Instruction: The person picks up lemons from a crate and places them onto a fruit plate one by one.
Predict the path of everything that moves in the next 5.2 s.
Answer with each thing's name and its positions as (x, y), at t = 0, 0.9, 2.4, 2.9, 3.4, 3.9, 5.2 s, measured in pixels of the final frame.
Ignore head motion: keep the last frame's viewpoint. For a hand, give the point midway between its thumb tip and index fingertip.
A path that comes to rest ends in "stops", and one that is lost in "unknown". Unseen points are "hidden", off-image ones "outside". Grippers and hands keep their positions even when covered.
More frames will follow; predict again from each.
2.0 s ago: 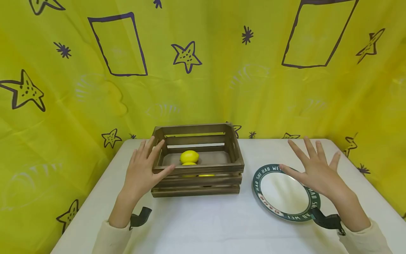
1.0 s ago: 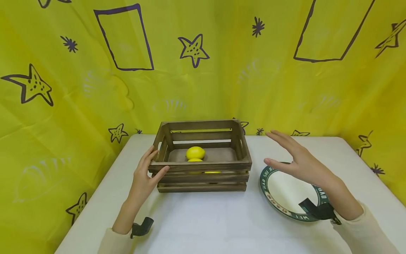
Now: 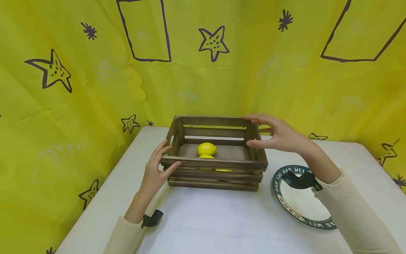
right hand: (250, 131) (226, 122) (201, 142) (203, 149) (205, 152) (207, 152) (208, 149)

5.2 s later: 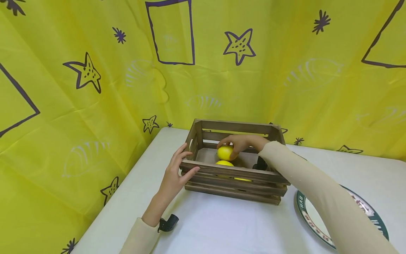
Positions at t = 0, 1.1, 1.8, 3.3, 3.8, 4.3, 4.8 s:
yellow lemon: (226, 153) (223, 146) (221, 138) (231, 138) (251, 140) (275, 143) (300, 150)
right hand: (227, 154) (224, 147) (221, 138) (230, 138) (250, 140) (276, 142) (302, 149)

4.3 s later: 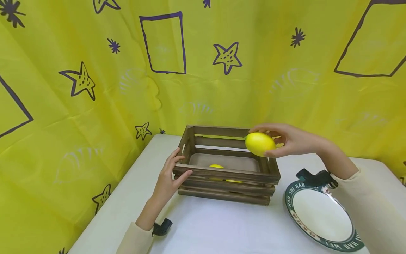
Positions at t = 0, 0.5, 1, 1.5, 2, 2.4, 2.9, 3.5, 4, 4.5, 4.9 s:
yellow lemon: (260, 144) (283, 150) (301, 160) (308, 171) (311, 184) (312, 188) (312, 194) stops
right hand: (261, 144) (284, 149) (303, 159) (311, 171) (314, 183) (314, 188) (313, 193) (312, 192) (315, 192) (316, 181) (309, 174)

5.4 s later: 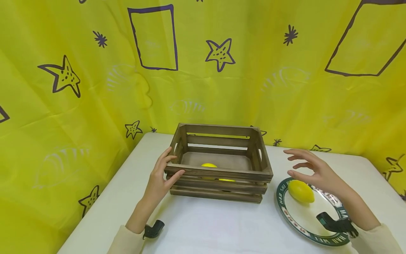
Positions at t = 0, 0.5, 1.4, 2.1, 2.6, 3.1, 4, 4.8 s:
right hand: (291, 163) (279, 157) (250, 144) (234, 135) (214, 137) (203, 149) (207, 166) (208, 168)

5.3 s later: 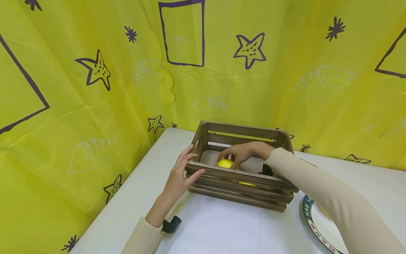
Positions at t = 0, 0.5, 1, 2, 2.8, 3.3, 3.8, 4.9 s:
yellow lemon: (226, 167) (229, 166) (228, 160) (227, 150) (249, 150) (272, 156) (297, 163) (341, 188)
right hand: (228, 167) (228, 165) (227, 161) (226, 149) (247, 148) (269, 154) (296, 159) (342, 183)

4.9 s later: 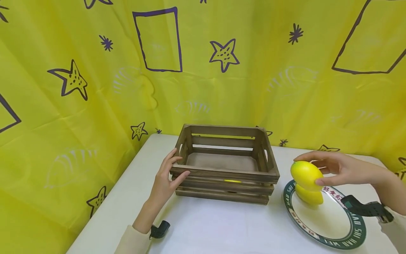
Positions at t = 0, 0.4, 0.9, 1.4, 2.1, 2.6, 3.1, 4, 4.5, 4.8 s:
yellow lemon: (308, 176) (317, 189) (328, 195) (337, 204) (335, 208) stops
right hand: (311, 171) (320, 183) (330, 190) (336, 197) (334, 202) (335, 201) (337, 197) (336, 189) (325, 179) (317, 174)

